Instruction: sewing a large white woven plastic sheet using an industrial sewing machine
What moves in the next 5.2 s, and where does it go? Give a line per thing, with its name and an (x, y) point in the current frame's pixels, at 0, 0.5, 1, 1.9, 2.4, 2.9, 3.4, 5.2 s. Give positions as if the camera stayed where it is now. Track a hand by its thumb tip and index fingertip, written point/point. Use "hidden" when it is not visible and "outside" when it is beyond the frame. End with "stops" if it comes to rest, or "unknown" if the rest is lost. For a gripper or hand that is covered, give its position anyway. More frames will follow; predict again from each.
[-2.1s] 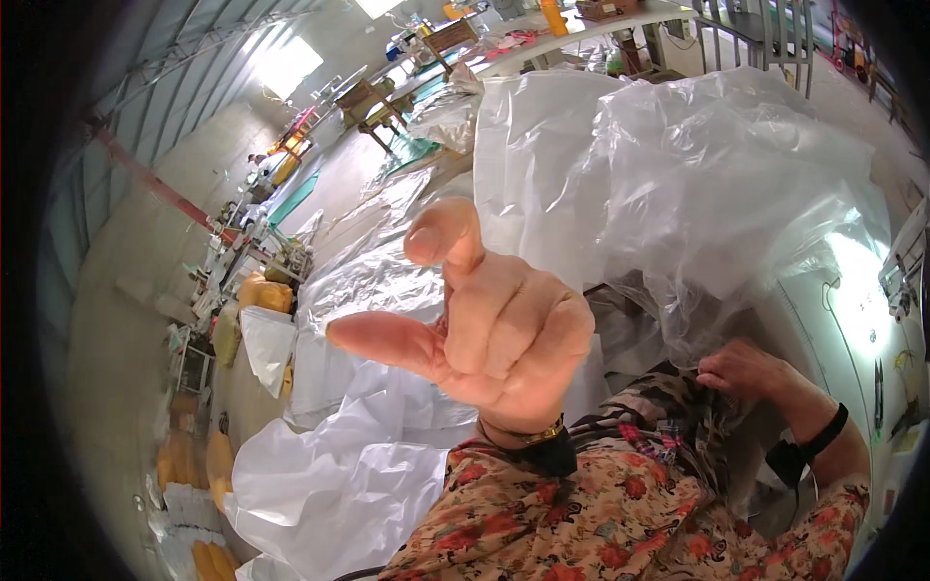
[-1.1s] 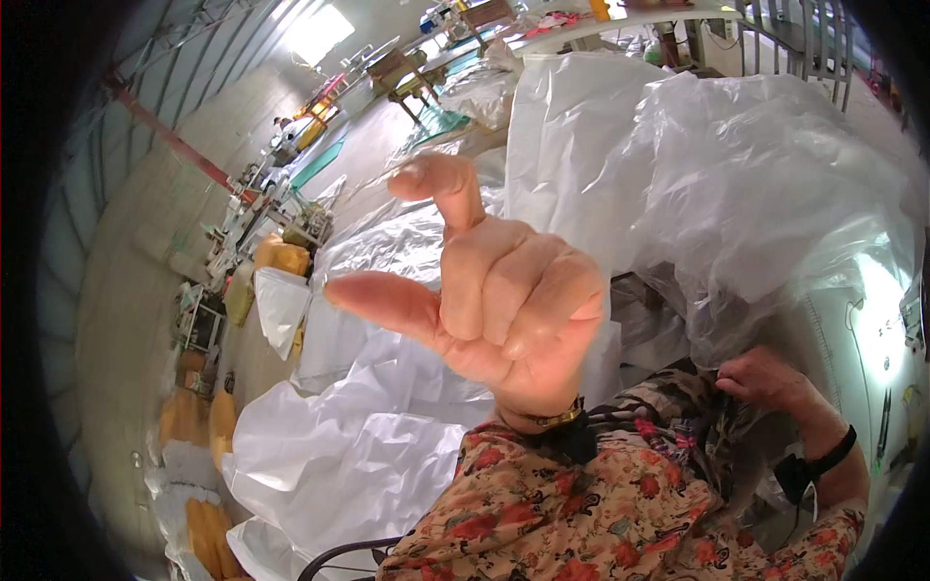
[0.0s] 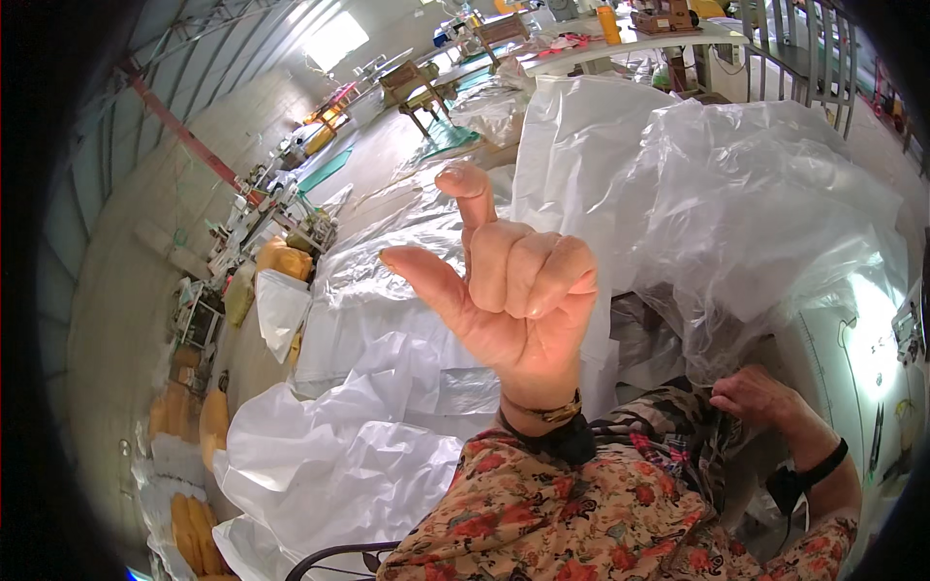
left hand: (363, 254)/(439, 166) (436, 248)/(508, 178) (718, 471)/(721, 457) (660, 295)/(592, 248) (610, 230)/(544, 200) (686, 304)/(678, 271) (651, 264)/(561, 199) (509, 235)/(597, 182)

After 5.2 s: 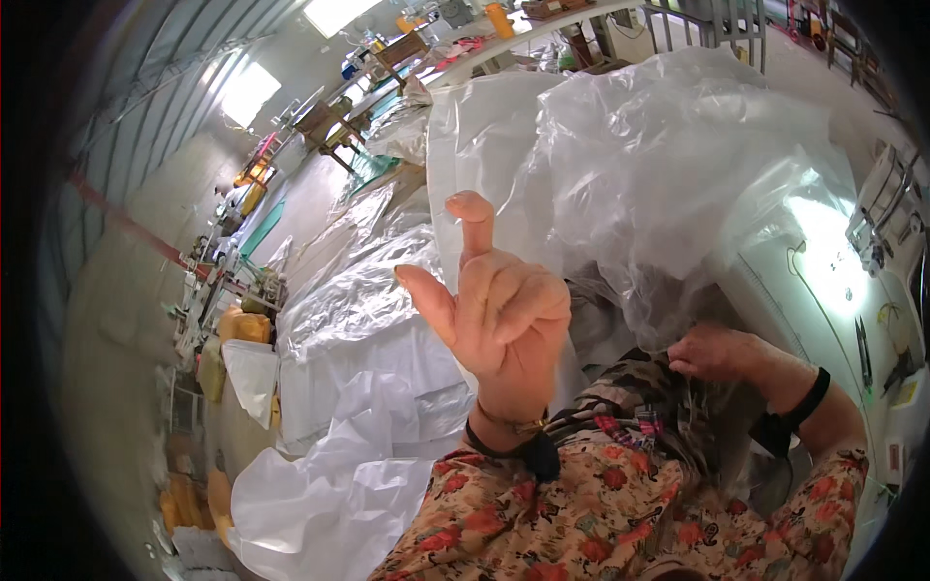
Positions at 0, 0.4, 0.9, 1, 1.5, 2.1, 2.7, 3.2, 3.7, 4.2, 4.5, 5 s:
translucent plastic sheet: (671, 174) (671, 174) (671, 174) (671, 174) (671, 174) (664, 174) (663, 238) (703, 257) (615, 233) (677, 272) (669, 266) (665, 271)
left hand: (387, 268)/(453, 194) (629, 431)/(638, 406) (612, 401)/(620, 379) (612, 391)/(620, 370) (574, 345)/(575, 321) (543, 285)/(539, 260) (534, 137)/(541, 103) (580, 182)/(595, 186) (410, 204)/(402, 190) (607, 218)/(648, 193) (725, 259)/(748, 248) (699, 377)/(695, 352)
right hand: (675, 368)/(686, 362) (668, 351)/(673, 345) (681, 366)/(680, 366) (705, 345)/(701, 344) (697, 289)/(702, 278) (705, 279)/(703, 272) (659, 343)/(652, 326) (689, 389)/(671, 365) (673, 403)/(641, 383) (647, 372)/(632, 367) (632, 393)/(625, 396) (627, 401)/(635, 385)

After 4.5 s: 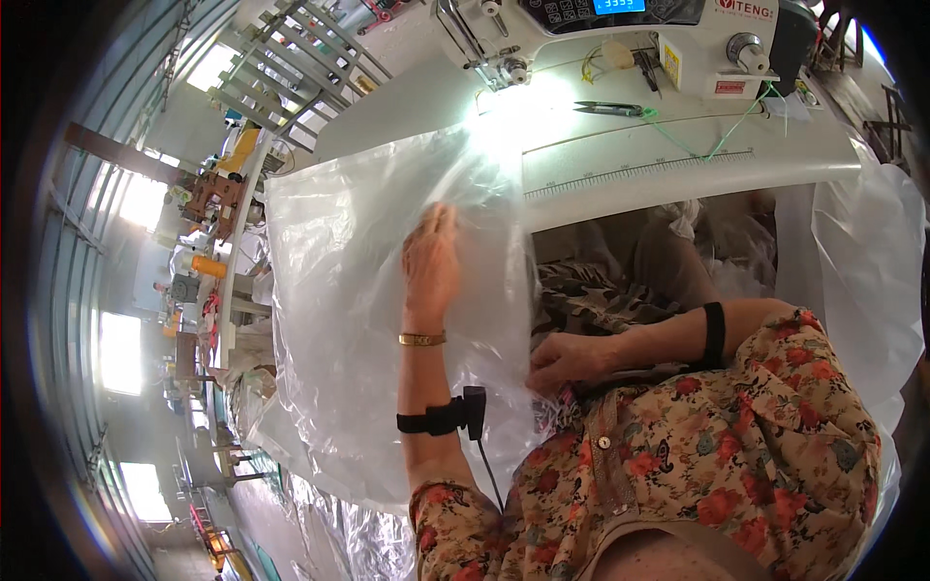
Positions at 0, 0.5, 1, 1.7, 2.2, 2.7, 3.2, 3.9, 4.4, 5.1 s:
translucent plastic sheet: (395, 305) (400, 310) (403, 311) (401, 306) (408, 300) (397, 323) (406, 335) (420, 278) (403, 254) (403, 264)
left hand: (448, 233)/(451, 204) (542, 303)/(516, 299) (499, 317)/(495, 318) (508, 316)/(504, 317) (536, 333)/(535, 330) (539, 337)/(535, 333) (538, 369)/(532, 324) (550, 328)/(551, 311) (523, 230)/(520, 233) (436, 215)/(421, 201)
right hand: (529, 372)/(533, 377) (532, 381)/(527, 365) (538, 339)/(540, 335) (529, 336)/(524, 345) (552, 389)/(561, 383) (581, 363)/(575, 361) (518, 183)/(507, 174) (517, 177)/(507, 152) (513, 174)/(499, 142) (527, 135)/(512, 118)

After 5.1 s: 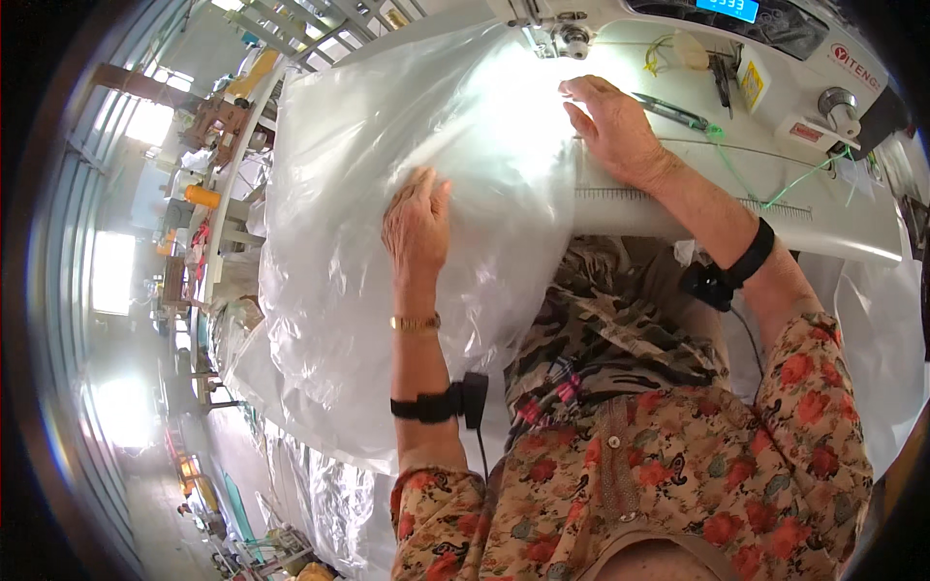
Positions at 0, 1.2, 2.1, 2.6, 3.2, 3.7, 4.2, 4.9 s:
translucent plastic sheet: (407, 232) (427, 218) (414, 256) (425, 254) (418, 271) (425, 254) (437, 235) (401, 202)
left hand: (453, 182)/(437, 161) (443, 170)/(431, 149) (534, 291)/(531, 289) (541, 317)/(540, 313) (514, 336)/(513, 308) (556, 341)/(553, 314) (565, 338)/(572, 317) (543, 199)/(539, 201)
right hand: (574, 113)/(562, 91) (529, 328)/(527, 332) (540, 322)/(539, 324) (539, 378)/(541, 366) (573, 134)/(570, 112) (568, 124)/(568, 99) (566, 130)/(569, 110) (555, 139)/(558, 118)

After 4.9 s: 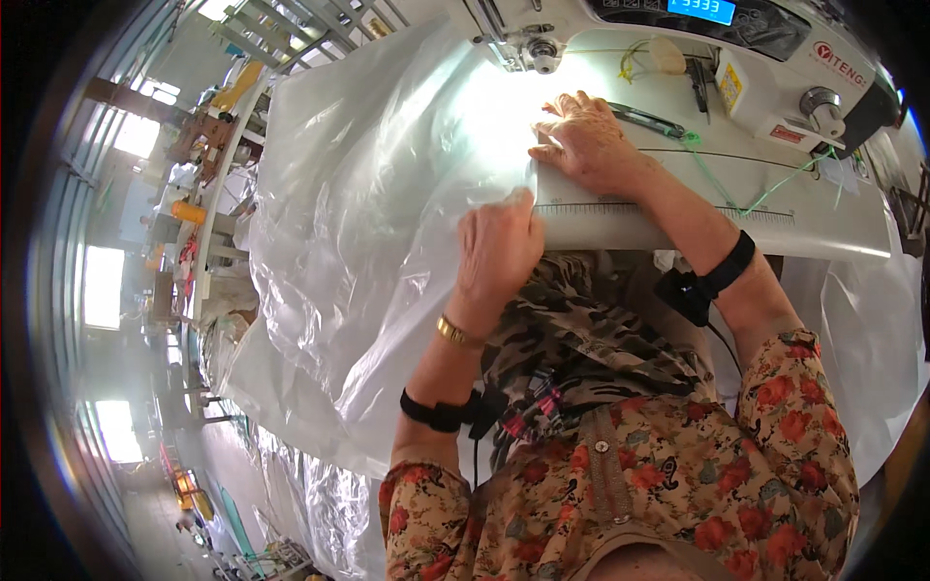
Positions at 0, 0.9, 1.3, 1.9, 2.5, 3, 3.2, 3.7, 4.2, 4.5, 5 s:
translucent plastic sheet: (385, 218) (388, 218) (405, 197) (415, 189) (417, 214) (422, 245) (424, 247) (423, 259) (419, 264) (420, 246) (405, 219)
left hand: (526, 211)/(522, 213) (406, 191)/(391, 175) (417, 180)/(400, 164) (411, 180)/(398, 163) (407, 179)/(395, 162) (509, 303)/(488, 287) (507, 309)/(500, 304) (541, 326)/(540, 326) (520, 345)/(517, 328) (534, 355)/(530, 326) (554, 322)/(557, 310)
right hand: (537, 149)/(539, 128) (548, 198)/(541, 170) (492, 252)/(481, 244) (481, 285)/(465, 277) (536, 343)/(528, 329) (545, 352)/(536, 357) (545, 352)/(537, 353) (541, 389)/(549, 377) (560, 226)/(561, 211) (546, 137)/(553, 116) (548, 147)/(554, 129)

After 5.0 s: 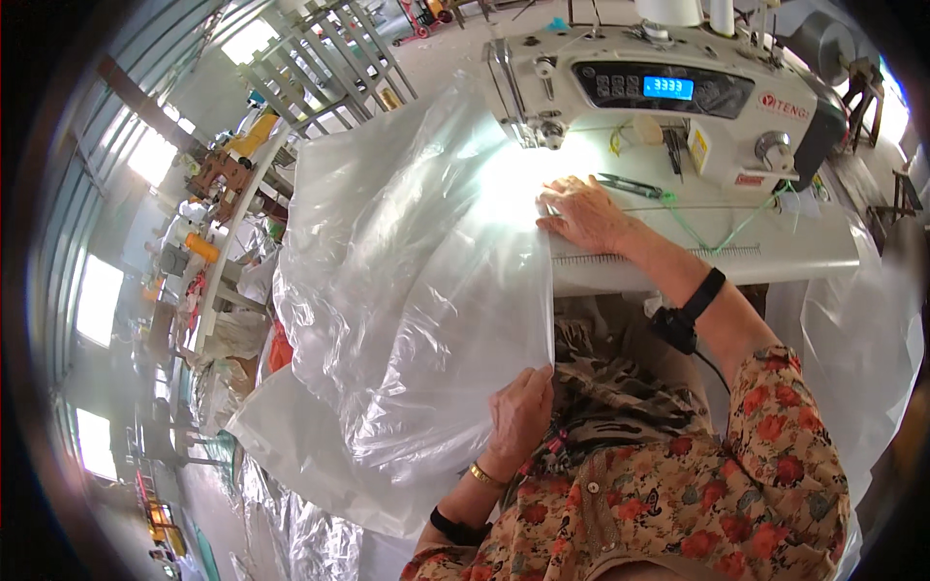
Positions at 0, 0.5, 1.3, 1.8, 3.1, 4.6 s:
translucent plastic sheet: (414, 283) (403, 265) (397, 257) (396, 259) (380, 249) (417, 301)
white woven plastic sheet: (312, 450) (312, 450) (312, 450) (312, 450) (312, 450) (347, 470)
black thread snips: (632, 186) (632, 186) (632, 186) (632, 186) (544, 190) (623, 180)
left hand: (546, 381)/(549, 369) (542, 318)/(543, 308) (540, 227)/(538, 235) (518, 202)/(519, 204) (493, 203)/(487, 192) (450, 455)/(408, 469)
right hand: (541, 223)/(547, 207) (542, 229)/(544, 206) (549, 214)/(547, 203) (549, 214)/(547, 191) (557, 199)/(565, 198) (480, 221)/(483, 194)

